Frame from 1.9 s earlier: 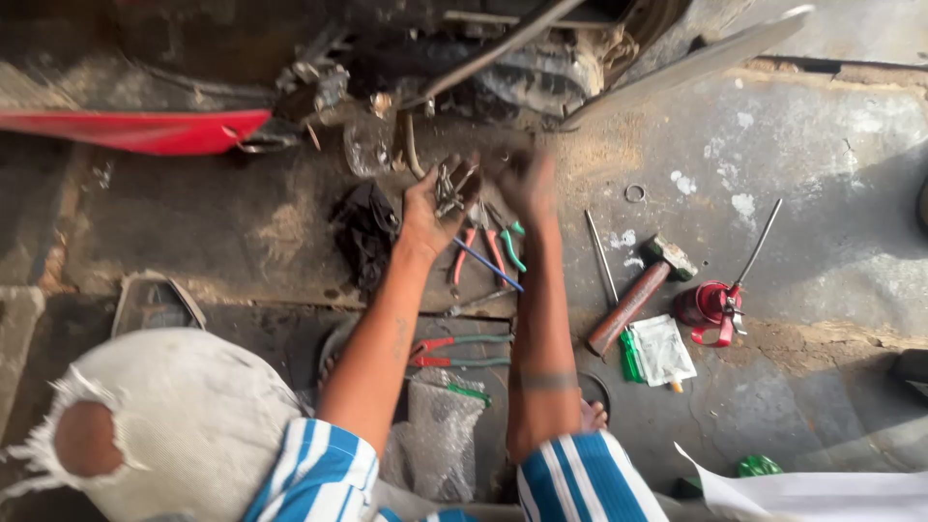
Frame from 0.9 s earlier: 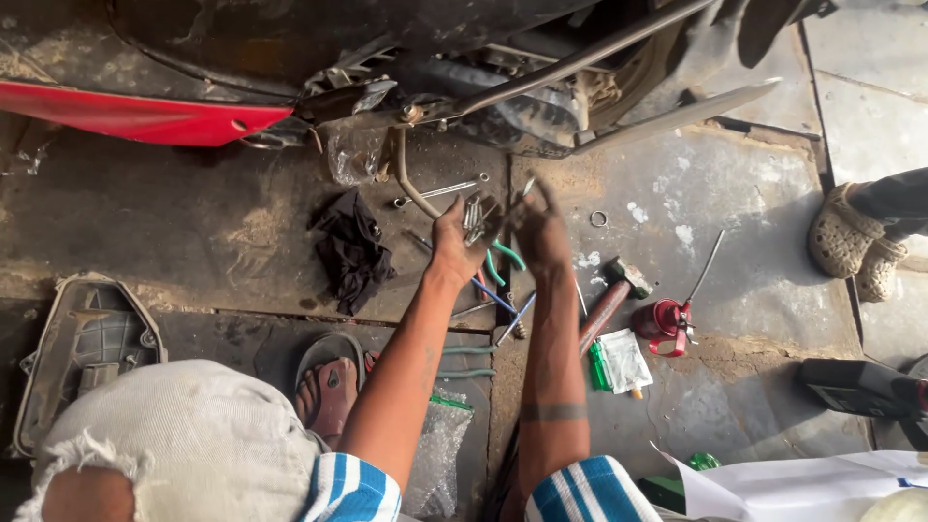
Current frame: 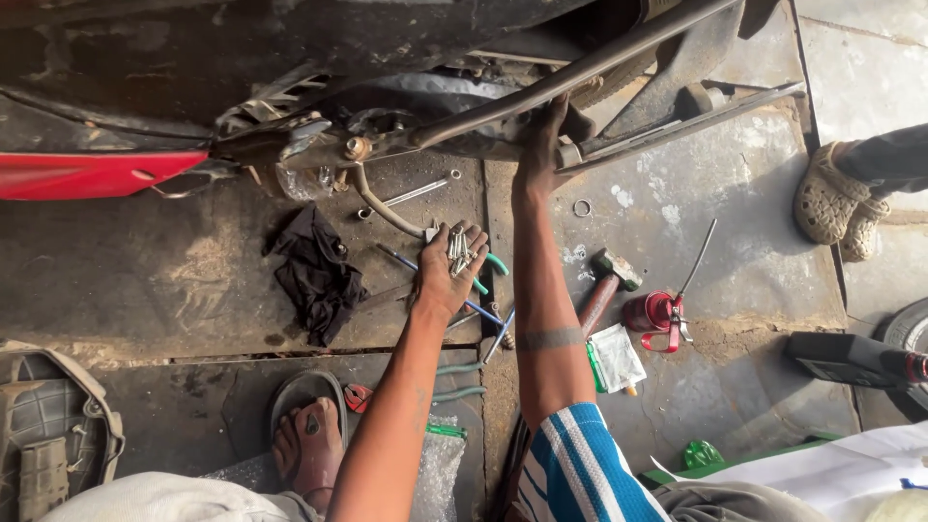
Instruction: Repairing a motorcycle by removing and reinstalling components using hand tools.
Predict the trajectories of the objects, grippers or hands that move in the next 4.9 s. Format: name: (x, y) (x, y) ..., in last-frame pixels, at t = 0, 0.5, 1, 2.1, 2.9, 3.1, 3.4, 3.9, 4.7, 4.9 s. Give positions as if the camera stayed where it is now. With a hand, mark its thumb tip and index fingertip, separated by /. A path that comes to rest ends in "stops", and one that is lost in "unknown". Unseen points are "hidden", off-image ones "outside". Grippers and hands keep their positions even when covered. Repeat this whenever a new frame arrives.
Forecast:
left hand: (442, 226)/(466, 223) (439, 227)/(464, 221) (438, 224)/(464, 223) (441, 228)/(468, 228) (435, 228)/(459, 225) (443, 233)/(471, 230) (437, 232)/(472, 235) (438, 230)/(473, 240) (454, 220)/(487, 223) (457, 222)/(489, 224)
right hand: (568, 115)/(562, 94) (557, 100)/(540, 111) (556, 95)/(551, 108) (484, 258)/(483, 251) (476, 233)/(473, 222) (526, 179)/(523, 167) (519, 147)/(523, 140) (528, 142)/(528, 140) (485, 232)/(492, 232) (481, 243)/(487, 240)

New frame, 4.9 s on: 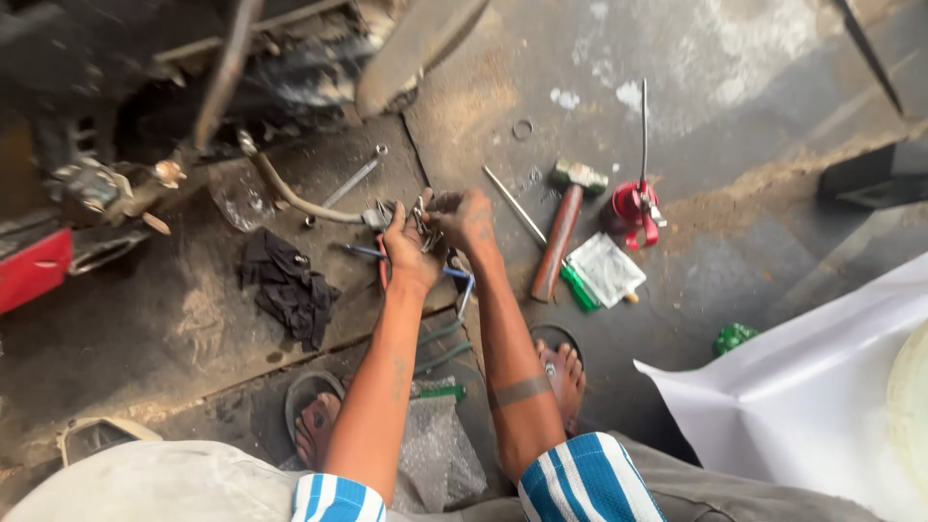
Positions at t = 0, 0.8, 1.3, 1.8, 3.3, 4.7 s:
handful of silver bolts: (426, 228) (388, 254) (356, 247) (363, 265) (371, 272) (349, 275)
left hand: (397, 204)/(428, 193) (356, 229)/(387, 220) (322, 223)/(356, 217) (327, 245)/(362, 234) (346, 256)/(368, 255) (327, 262)/(343, 250)
right hand: (425, 216)/(434, 208) (391, 109)/(390, 97) (401, 122)/(394, 104) (401, 137)/(395, 119) (357, 276)/(358, 255) unknown

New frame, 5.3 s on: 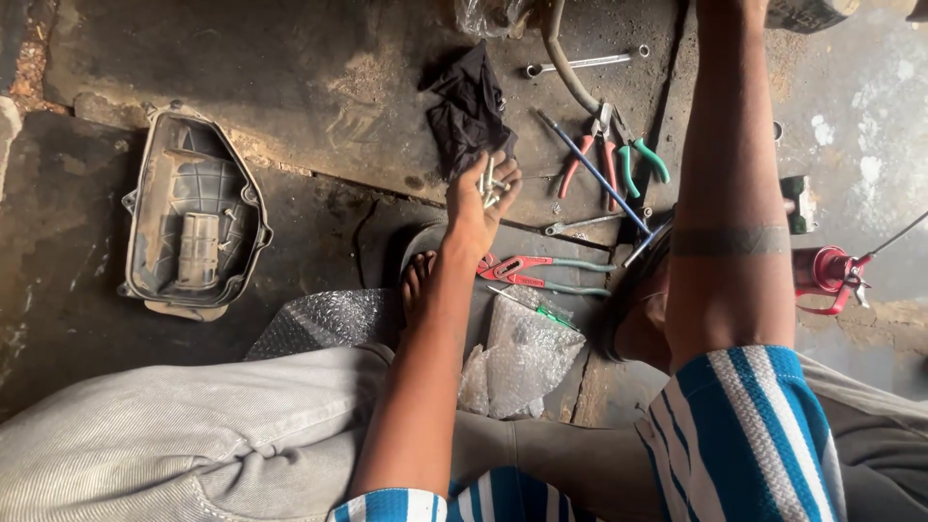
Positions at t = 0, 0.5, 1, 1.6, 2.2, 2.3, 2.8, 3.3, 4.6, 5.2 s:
handful of silver bolts: (490, 183) (496, 194) (512, 142) (531, 144) (546, 145) (532, 147) (493, 147) (495, 157) (493, 158) (492, 126)
left hand: (485, 153)/(503, 155) (488, 163)/(508, 167) (505, 105)/(528, 112) (527, 90)/(554, 103) (542, 87)/(576, 110) (521, 92)/(558, 113) (474, 104)/(507, 113) (479, 117)/(506, 129) (478, 113)/(506, 125) (480, 104)/(494, 110)

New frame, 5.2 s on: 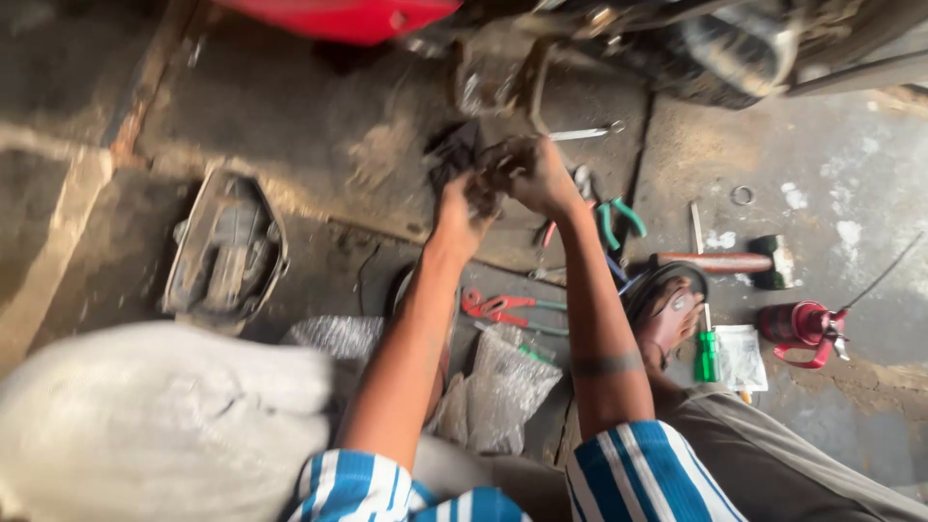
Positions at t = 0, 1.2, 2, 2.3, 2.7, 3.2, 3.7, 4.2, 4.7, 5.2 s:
handful of silver bolts: (486, 188) hidden (467, 241) (468, 239) (481, 229) hidden hidden hidden hidden hidden
left hand: (474, 171)/(486, 175) (447, 199)/(463, 196) (454, 203)/(469, 202) (457, 204)/(467, 200) (465, 192)/(479, 189) (492, 163)/(499, 166) (477, 172)/(512, 184) (490, 171)/(516, 177) (473, 179)/(493, 184) (470, 184)/(482, 186)
right hand: (492, 168)/(495, 156) (512, 171)/(515, 167) (585, 234)/(586, 223) (545, 163)/(544, 149) (515, 173)/(511, 155) (509, 194)/(504, 186) (532, 134)/(530, 115) (539, 119)/(534, 117) (591, 85)/(578, 77) (621, 24)/(621, 36)

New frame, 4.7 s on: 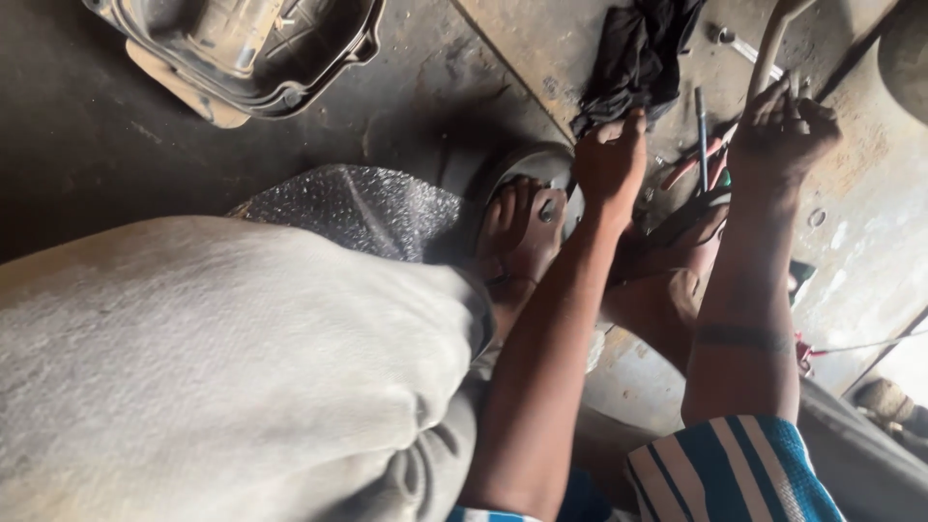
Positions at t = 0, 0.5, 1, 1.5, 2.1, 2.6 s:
left hand: (639, 108)/(631, 128) (626, 111)/(626, 122) (614, 113)/(612, 122) (606, 130)/(599, 137) outside outside
right hand: (809, 97)/(791, 79) (883, 58)/(868, 69) outside/(907, 83) (869, 89)/(878, 94) (884, 59)/(900, 31) (816, 83)/(832, 79)

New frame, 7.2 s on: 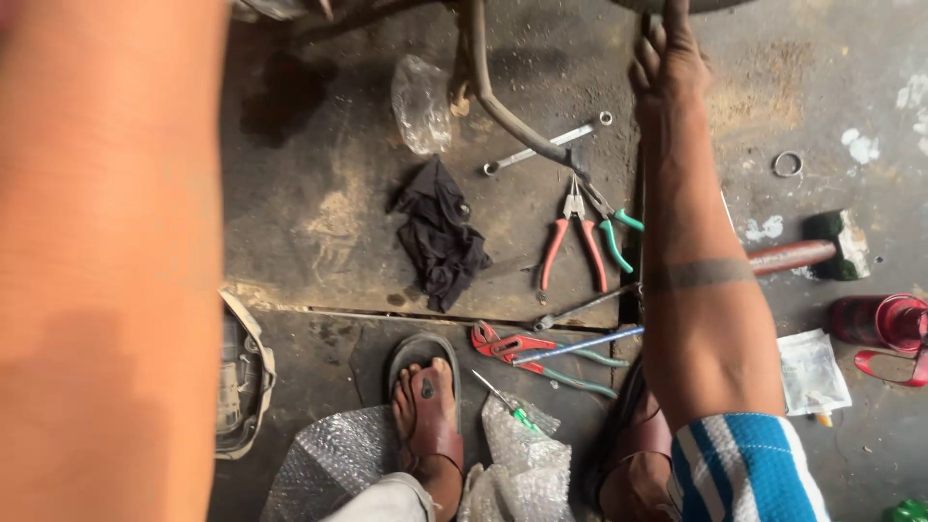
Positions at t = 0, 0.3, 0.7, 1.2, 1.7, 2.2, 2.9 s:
right hand: outside/(668, 15) (579, 77)/(581, 71) (486, 110)/(494, 72) (506, 91)/(508, 78) (565, 19)/(566, 4) (578, 17)/outside (449, 95)/(461, 96)

